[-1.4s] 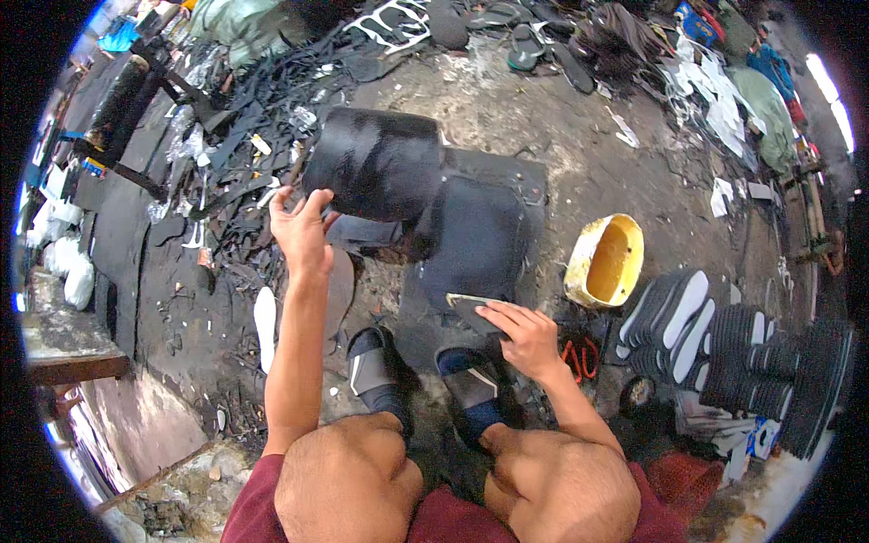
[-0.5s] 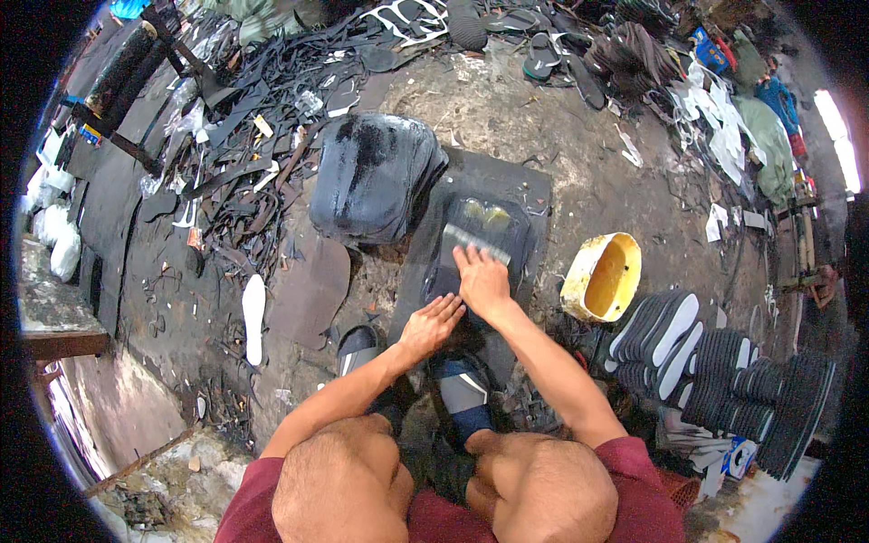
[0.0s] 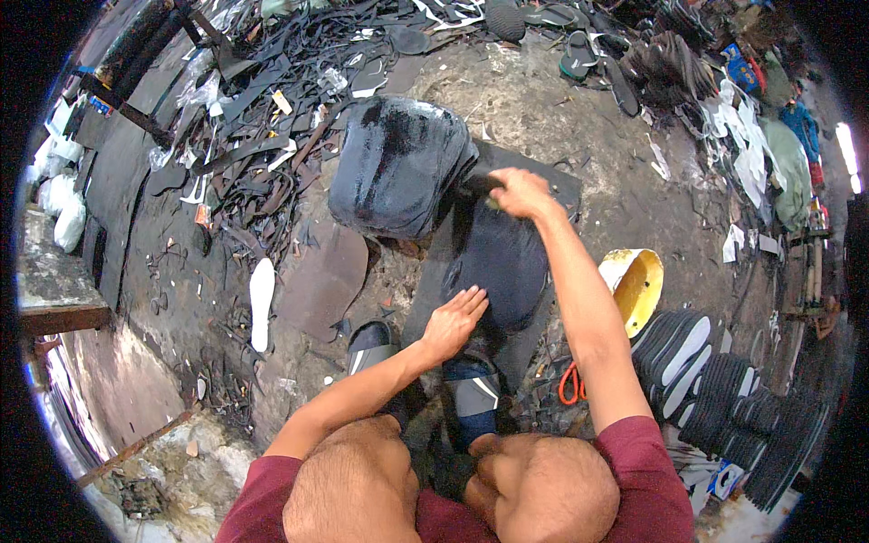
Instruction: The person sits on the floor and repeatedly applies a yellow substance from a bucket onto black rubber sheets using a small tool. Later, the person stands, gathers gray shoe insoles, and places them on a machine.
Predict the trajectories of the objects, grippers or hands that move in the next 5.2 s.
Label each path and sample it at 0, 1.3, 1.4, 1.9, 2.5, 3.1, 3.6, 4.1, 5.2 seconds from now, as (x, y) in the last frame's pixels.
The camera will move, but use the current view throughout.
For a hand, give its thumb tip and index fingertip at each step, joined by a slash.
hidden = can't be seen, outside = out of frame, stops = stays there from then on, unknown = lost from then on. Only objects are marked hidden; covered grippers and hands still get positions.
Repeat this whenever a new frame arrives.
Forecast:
flat dark glue spreader: (483, 185) (514, 234) (506, 260) (473, 324) (657, 278) (644, 258) (468, 243) (530, 203) (477, 317)
black rubber sheet: (500, 258) (500, 258) (500, 258) (500, 258) (508, 230) (399, 159) (393, 170) stops
left hand: (470, 319)/(486, 296) (482, 334)/(489, 303) (478, 322)/(482, 302) (423, 276)/(427, 258) (485, 192)/(479, 184) (357, 222)/(356, 214) (479, 330)/(492, 314) (478, 330)/(497, 310) (393, 265)/(393, 252)
right hand: (497, 189)/(493, 176) (537, 246)/(519, 231) (529, 269)/(512, 256) (497, 341)/(485, 324) (650, 290)/(660, 277) (637, 273)/(648, 259) (480, 265)/(480, 244) (550, 225)/(538, 205) (501, 324)/(480, 315)

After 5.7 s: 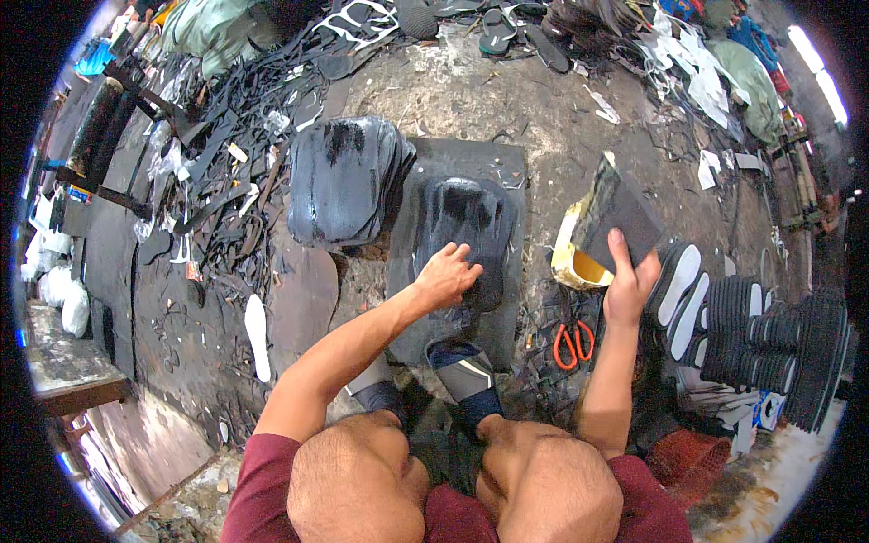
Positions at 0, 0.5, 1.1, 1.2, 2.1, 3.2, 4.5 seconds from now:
flat dark glue spreader: (615, 217) (597, 236) (630, 232) (606, 230) (592, 150) (448, 310) (451, 176)
black rubber sheet: (463, 242) (404, 162) (341, 183) (341, 183) (341, 183) (341, 183) hidden
left hand: (452, 298)/(475, 270) (371, 149)/(367, 145) (438, 309)/(443, 288) (450, 314)/(458, 287) (436, 308)/(448, 281) (365, 270)/(365, 256) (443, 306)/(452, 289)
right hand: (617, 231)/(623, 217) (596, 252)/(601, 241) (626, 238)/(649, 225) (607, 232)/(624, 216) (606, 162)/(607, 132) (470, 309)/(452, 300) (468, 192)/(460, 175)

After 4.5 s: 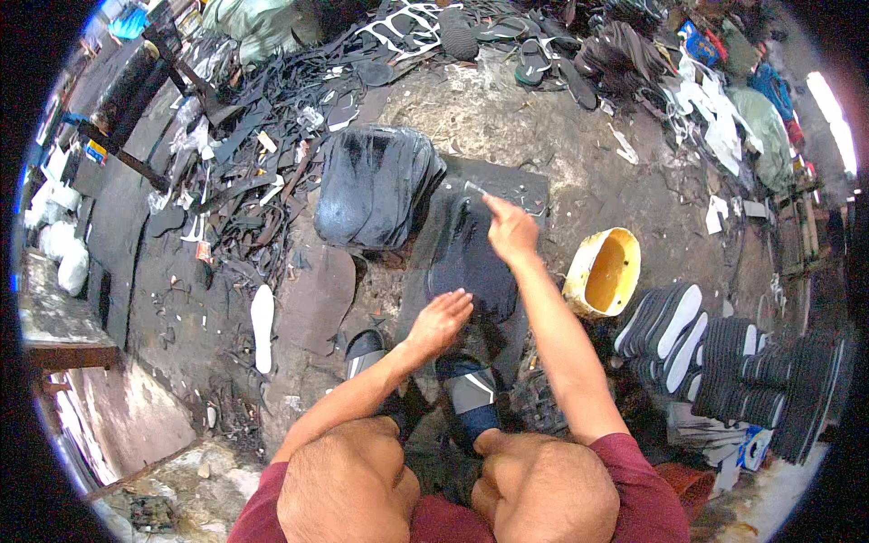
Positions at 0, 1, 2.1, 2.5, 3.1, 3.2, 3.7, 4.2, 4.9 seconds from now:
flat dark glue spreader: (479, 197) (427, 306) (492, 230) (467, 319) (478, 329) (475, 330) (534, 292) (619, 270) (623, 190)
black rubber sheet: (475, 258) (475, 258) (475, 258) (475, 258) (482, 259) (478, 257) (368, 182) (376, 187) (376, 187)
left hand: (455, 321)/(466, 305) (488, 396)/(513, 384) (458, 324)/(466, 304) (413, 296)/(407, 279) (457, 296)/(437, 278) (453, 287)/(435, 276) (331, 214)/(307, 211) (451, 321)/(461, 301) (445, 315)/(460, 295)
right hand: (494, 215)/(487, 198) (445, 314)/(428, 303) (503, 242)/(501, 226) (482, 331)/(463, 318) (489, 349)/(471, 332) (488, 350)/(468, 333) (554, 329)/(550, 295) (620, 271)/(640, 262) (631, 202)/(637, 178)

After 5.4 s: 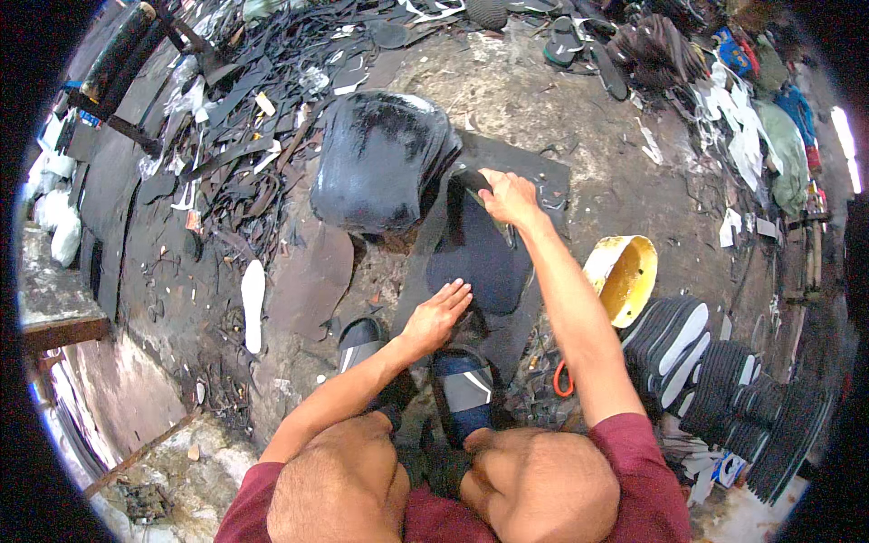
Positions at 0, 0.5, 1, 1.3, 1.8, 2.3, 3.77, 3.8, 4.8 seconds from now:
flat dark glue spreader: (471, 179) (435, 307) (506, 188) (511, 194) (474, 308) (645, 249) (541, 212) (542, 211) (464, 237)
black rubber sheet: (481, 247) (481, 247) (481, 247) (481, 247) (481, 247) (487, 246) (373, 163) stops
left hand: (453, 319)/(468, 295) (474, 399)/(494, 390) (475, 312)/(490, 298) (463, 316)/(480, 297) (428, 294)/(417, 282) (459, 303)/(477, 274) (452, 311)/(465, 292) (456, 312)/(469, 292) (482, 347)/(497, 335)
right hand: (484, 191)/(481, 172) (436, 315)/(429, 296) (527, 207)/(511, 186) (528, 210)/(515, 194) (490, 323)/(470, 306) (639, 268)/(652, 249) (519, 230)/(529, 214) (536, 218)/(550, 206) (475, 257)/(492, 232)

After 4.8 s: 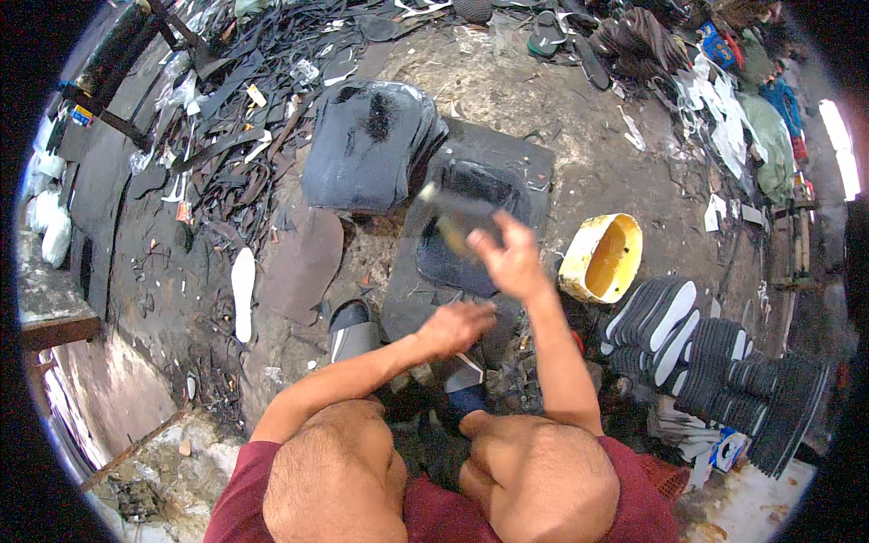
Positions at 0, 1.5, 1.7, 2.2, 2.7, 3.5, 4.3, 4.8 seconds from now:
flat dark glue spreader: (459, 217) (652, 226) (640, 232) (572, 151) (394, 95) (494, 147) (640, 253) (666, 242)
black rubber sheet: (472, 228) (478, 233) (472, 211) (367, 144) stops
left hand: (475, 331)/(490, 318) (460, 285)/(473, 266) (470, 195)/(469, 192) (332, 199)/(334, 192) (427, 290)/(428, 263) (446, 295)/(459, 277) (426, 288)/(410, 226) (451, 286)/(466, 268)
right hand: (470, 236)/(486, 213) (647, 247)/(653, 233) (637, 244)/(645, 233) (572, 162)/(576, 152) (419, 98)/(407, 82) (519, 169)/(519, 148) (641, 257)/(655, 256) (691, 244)/(682, 229)

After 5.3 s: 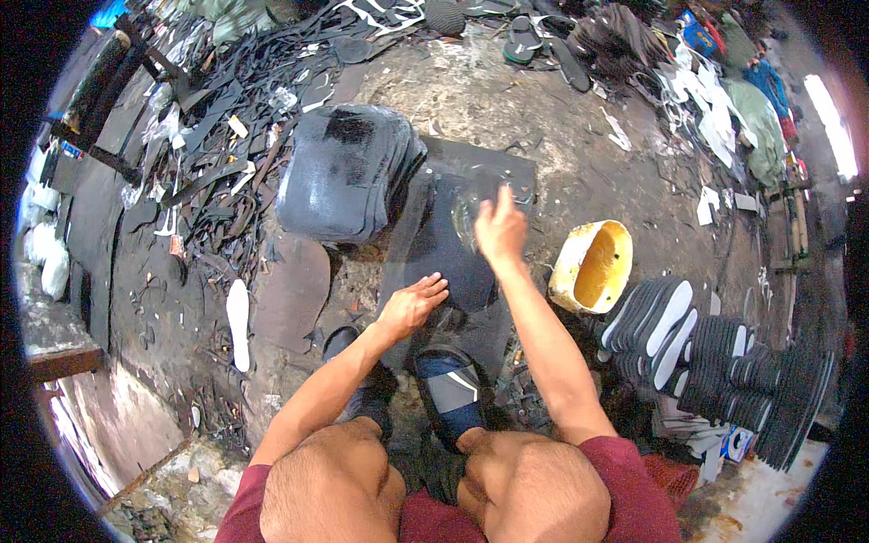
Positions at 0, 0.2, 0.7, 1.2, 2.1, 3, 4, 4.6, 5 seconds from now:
flat dark glue spreader: (482, 197) (498, 196) (408, 273) (487, 197) (475, 219) (456, 242) (571, 203) (424, 261) (532, 194)
black rubber sheet: (455, 244) (455, 244) (455, 244) (455, 244) (450, 253) (452, 209) (345, 170) stops
left hand: (423, 309)/(446, 291) (434, 308)/(448, 291) (463, 370)/(480, 355) (475, 331)/(485, 302) (416, 291)/(396, 263) (416, 240)/(408, 222) (426, 322)/(434, 288) (415, 321)/(428, 305) (429, 297)/(446, 278)
right hand: (487, 204)/(505, 187) (491, 205)/(507, 188) (435, 278)/(421, 270) (499, 213)/(487, 192) (496, 232)/(478, 219) (488, 253)/(462, 241) (571, 226)/(579, 201) (447, 274)/(437, 257) (529, 203)/(546, 188)

